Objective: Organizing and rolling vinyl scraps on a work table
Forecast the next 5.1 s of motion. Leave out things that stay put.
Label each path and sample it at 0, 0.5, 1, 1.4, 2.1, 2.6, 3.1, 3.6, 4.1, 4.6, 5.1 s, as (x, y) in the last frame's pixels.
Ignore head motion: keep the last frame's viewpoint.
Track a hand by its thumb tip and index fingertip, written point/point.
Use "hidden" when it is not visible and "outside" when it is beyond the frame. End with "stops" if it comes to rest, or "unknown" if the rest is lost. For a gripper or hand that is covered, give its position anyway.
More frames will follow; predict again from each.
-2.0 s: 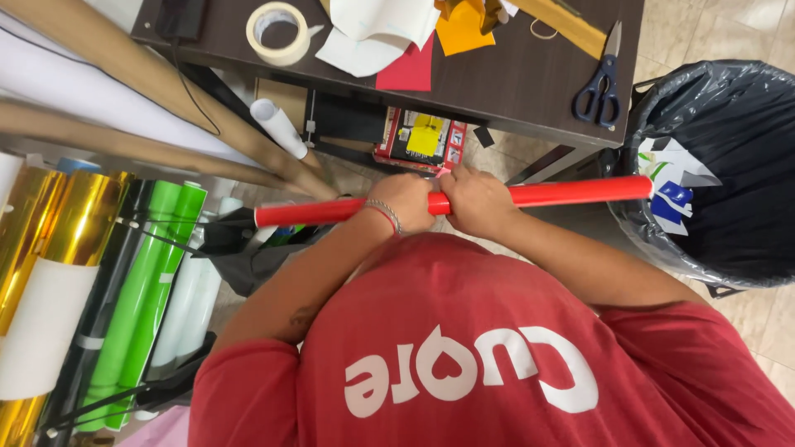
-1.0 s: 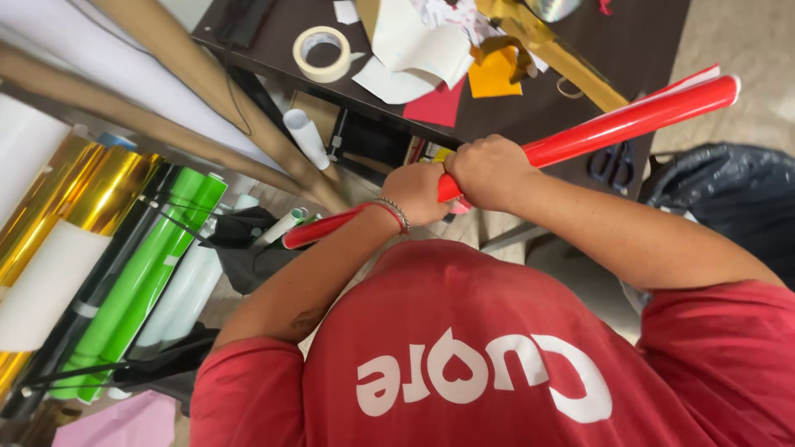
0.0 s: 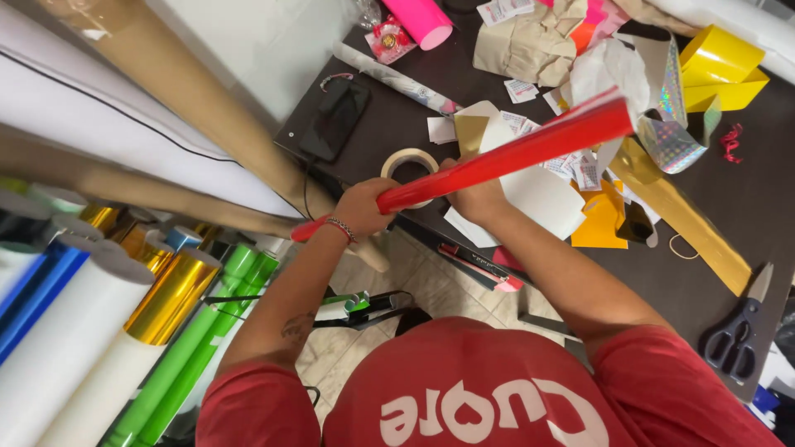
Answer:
red vinyl roll: (435, 186) (423, 131) (426, 136) (438, 146) (490, 217) (539, 284) (570, 299) (564, 385) (435, 383) (347, 407) (361, 386)
masking tape roll: (410, 174) (406, 162) (418, 168) (391, 168) stops
piece of masking tape: hidden hidden hidden hidden (486, 308) (524, 354) (548, 348) (536, 396) (409, 387) (384, 373) (364, 362)
left hand: (396, 210)/(405, 187) (403, 178)/(389, 160) (413, 183)/(399, 169) (418, 183)/(409, 167) (471, 277)/(460, 255) (517, 341)/(497, 303) (554, 361)/(531, 324) outside/(547, 440) (425, 419)/(389, 355) outside/(293, 440) (301, 377)/(298, 349)
right hand: (447, 184)/(444, 174) (452, 189)/(443, 171) (435, 195)/(435, 197) (423, 257)/(416, 246) (478, 319)/(526, 244) (517, 365)/(604, 300) (544, 368)/(586, 282) (548, 423)/(540, 361) (415, 400)/(416, 363) (336, 392)/(333, 373) (359, 365)/(383, 352)

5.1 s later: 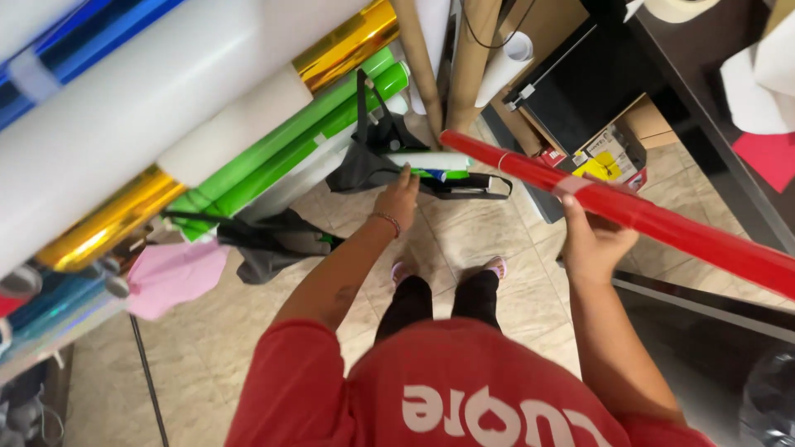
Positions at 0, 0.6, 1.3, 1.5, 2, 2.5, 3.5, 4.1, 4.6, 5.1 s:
red vinyl roll: (596, 199) (490, 172) (411, 171) (431, 157) (512, 134) stops
gold vinyl sheet with white backing: (776, 68) (776, 68) (776, 68) (776, 68) (776, 68) outside outside outside outside outside
piece of masking tape: (570, 187) (446, 181) hidden hidden hidden hidden hidden hidden hidden hidden
left hand: (410, 206)/(416, 177) (370, 195)/(372, 196) (364, 183)/(366, 181) (367, 180)/(366, 180) (445, 149)/(436, 152) (788, 68)/outside outside outside outside outside
right hand: (562, 189)/(605, 182) (449, 185)/(467, 178) (363, 176)/(378, 175) (393, 173)/(400, 170) (742, 181)/(754, 165) outside outside outside outside outside

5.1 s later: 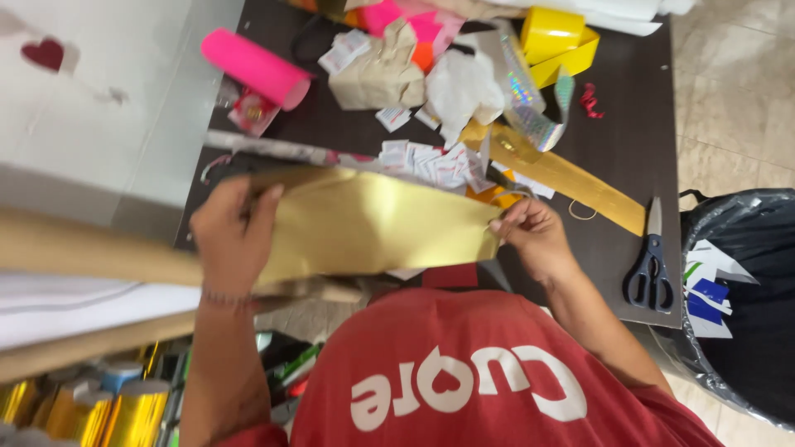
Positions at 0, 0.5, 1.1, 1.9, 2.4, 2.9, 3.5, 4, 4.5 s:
gold vinyl sheet with white backing: (373, 223) (374, 242) (415, 251) (421, 216) (426, 216) (418, 222) (438, 254) (452, 255) (472, 252)
crumpled white paper: (461, 87) (461, 87) (449, 90) (626, 111) (650, 103) stops
holographic silver vinyl strip: (528, 102) (528, 102) (528, 102) (528, 102) (515, 69) (545, 97) (559, 126) stops
left hand: (275, 189)/(260, 190) (288, 214)/(281, 217) (379, 293)/(389, 283) (376, 250)/(394, 246) (401, 245)/(407, 242) (383, 259)/(401, 238) (406, 243)/(418, 231) (432, 238)/(428, 233) (474, 289)/(464, 222)
right hand: (491, 225)/(507, 222) (488, 247)/(503, 248) (445, 106)/(470, 45) (641, 97)/(673, 104) (547, 110)/(536, 98) (569, 147)/(582, 108) (471, 243)/(472, 239) (479, 238)/(477, 233) (476, 244)/(476, 247)

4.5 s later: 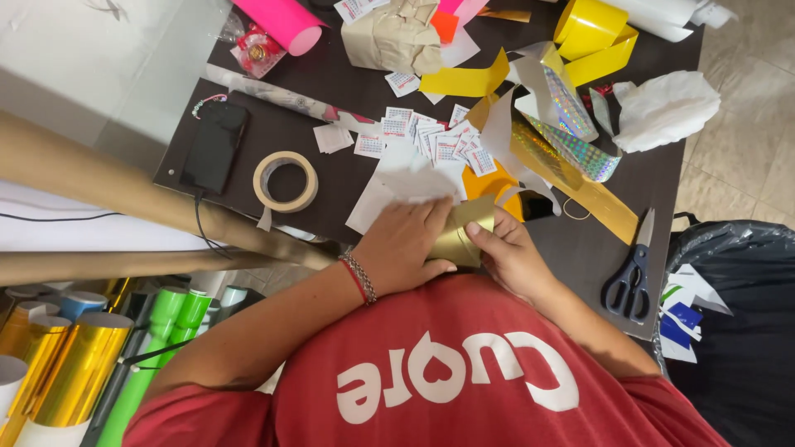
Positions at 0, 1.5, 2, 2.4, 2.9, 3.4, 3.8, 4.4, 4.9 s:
gold vinyl sheet with white backing: (457, 232) (439, 246) (435, 229) (439, 227) (439, 208) (423, 178) (420, 167) (392, 182) (349, 199)
left hand: (451, 268)/(454, 199) (424, 267)/(422, 251) (437, 251)/(422, 234) (425, 242)/(427, 222) (430, 220)/(427, 201) (410, 190)/(408, 178) (396, 161)/(402, 152) (377, 199)/(383, 173) (358, 235)/(345, 220)
right hand: (462, 222)/(461, 225) (456, 256)/(453, 248) (453, 229)/(451, 214) (464, 234)/(460, 220) (460, 217)/(454, 193) (448, 191)/(440, 179) (434, 193)/(431, 174) (431, 196)/(414, 182) (371, 178)/(365, 171)

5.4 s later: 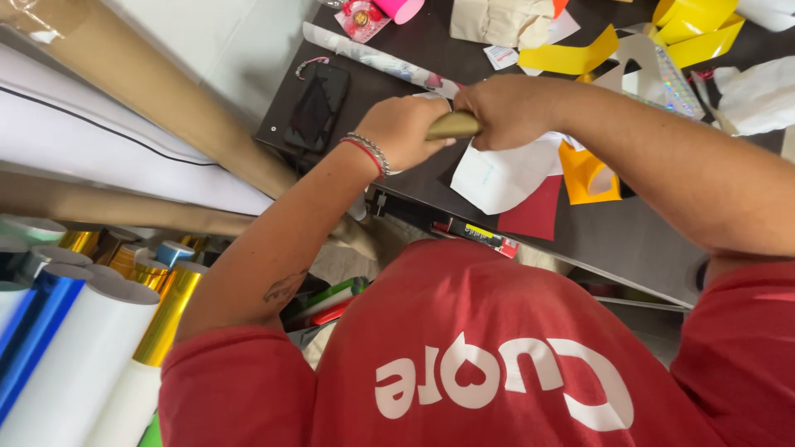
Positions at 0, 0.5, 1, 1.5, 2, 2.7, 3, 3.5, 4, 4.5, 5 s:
masking tape roll: (390, 141) (390, 141) (382, 146) (383, 133) (388, 163) (384, 169) (386, 167) (391, 133) (394, 165) stops
gold vinyl sheet with white backing: (452, 125) (369, 134) (382, 189) (376, 157) (392, 151) (397, 136) (398, 135) (422, 153) (435, 146) (485, 215) (536, 344)
piece of masking tape: hidden hidden hidden hidden hidden hidden hidden (497, 178) (453, 215) (487, 242) (527, 366)
left hand: (451, 143)/(437, 126) (368, 150)/(367, 141) (368, 181)/(382, 167) (371, 167)/(377, 145) (388, 162)/(394, 142) (393, 153)/(384, 152) (392, 149)/(396, 142) (409, 170)/(419, 145) (445, 180)/(449, 158) (496, 236)/(487, 210) (558, 405)/(537, 399)
right hand: (481, 144)/(474, 133) (381, 180)/(376, 173) (411, 197)/(414, 175) (412, 155)/(422, 161) (435, 138)/(439, 130) (406, 151)/(416, 99) (405, 139)/(419, 143) (489, 181)/(491, 172) (452, 217)/(486, 149) (486, 246)/(531, 197) (544, 408)/(523, 351)

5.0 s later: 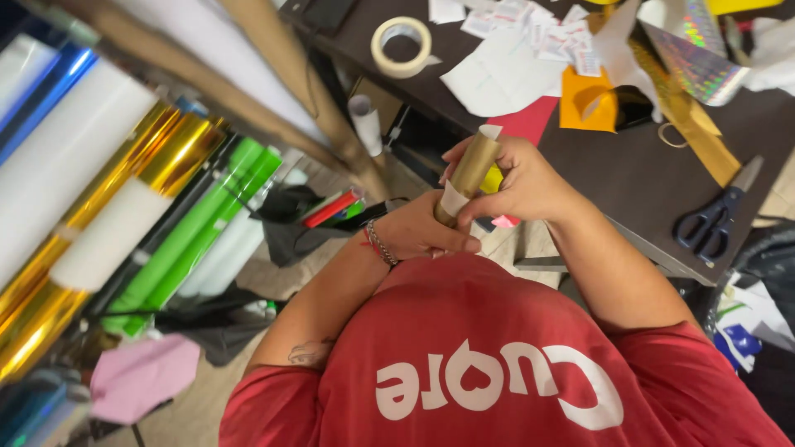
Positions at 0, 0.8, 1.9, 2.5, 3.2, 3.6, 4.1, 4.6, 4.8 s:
gold vinyl sheet with white backing: (466, 178) (310, 245) hidden hidden hidden hidden hidden hidden hidden
blue vinyl scrap with white backing: (499, 75) (499, 75) (499, 75) (601, 10) (523, 80) (503, 84) (515, 80) (501, 93) (495, 98)
piece of masking tape: (453, 199) (299, 256) hidden hidden hidden hidden hidden hidden hidden
left hand: (477, 253)/(459, 243) (294, 272)/(329, 252) (248, 280)/(264, 282) (437, 119)/(452, 121) (502, 101)/(505, 92) (499, 108)/(490, 110) (520, 56)/(544, 37) (494, 78)/(492, 81) (489, 99)/(496, 83)
right hand: (455, 229)/(449, 174) (309, 271)/(296, 242) (334, 245)/(333, 239) (626, 17)/(634, 10) (556, 80)/(579, 38) (524, 70)/(531, 36) (505, 110)/(525, 81) (508, 106)/(521, 79) (499, 108)/(510, 94)

